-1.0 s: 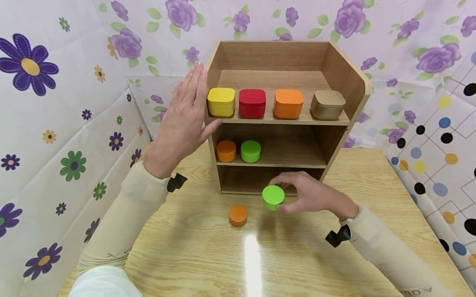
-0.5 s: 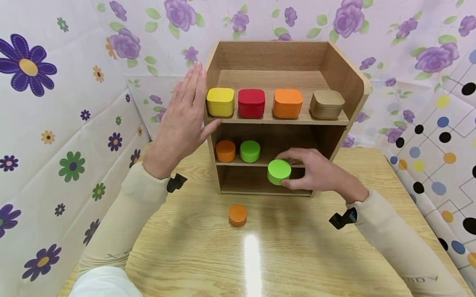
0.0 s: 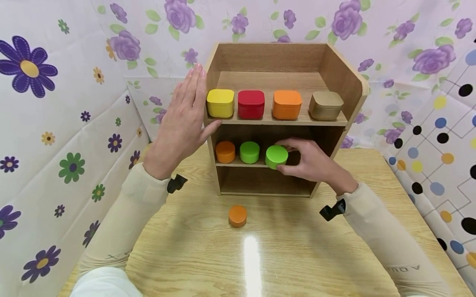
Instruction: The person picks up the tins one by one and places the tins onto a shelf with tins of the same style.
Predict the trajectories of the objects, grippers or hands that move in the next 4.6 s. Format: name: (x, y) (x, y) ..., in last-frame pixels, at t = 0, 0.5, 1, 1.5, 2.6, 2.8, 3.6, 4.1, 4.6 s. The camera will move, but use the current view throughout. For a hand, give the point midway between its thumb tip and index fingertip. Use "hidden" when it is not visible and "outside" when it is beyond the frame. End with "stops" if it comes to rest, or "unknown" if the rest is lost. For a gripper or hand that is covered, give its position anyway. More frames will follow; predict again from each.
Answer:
round orange tin: (238, 216) (238, 216) (238, 216) (238, 216) (238, 216) (238, 216) (240, 217) (262, 221) (290, 201)
right hand: (273, 158) (273, 153) (272, 153) (282, 154) (246, 201) (239, 206) (237, 219) (259, 220) (285, 199)

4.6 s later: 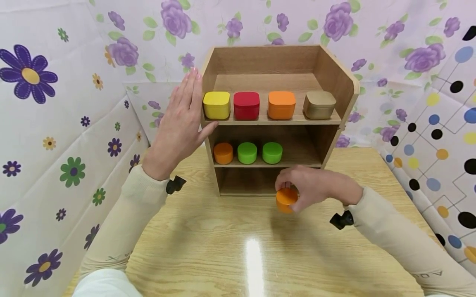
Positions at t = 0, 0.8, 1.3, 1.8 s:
round orange tin: (287, 200) (301, 164) (300, 153) (300, 151)
right hand: (282, 198) (295, 164) (296, 153) (295, 152)

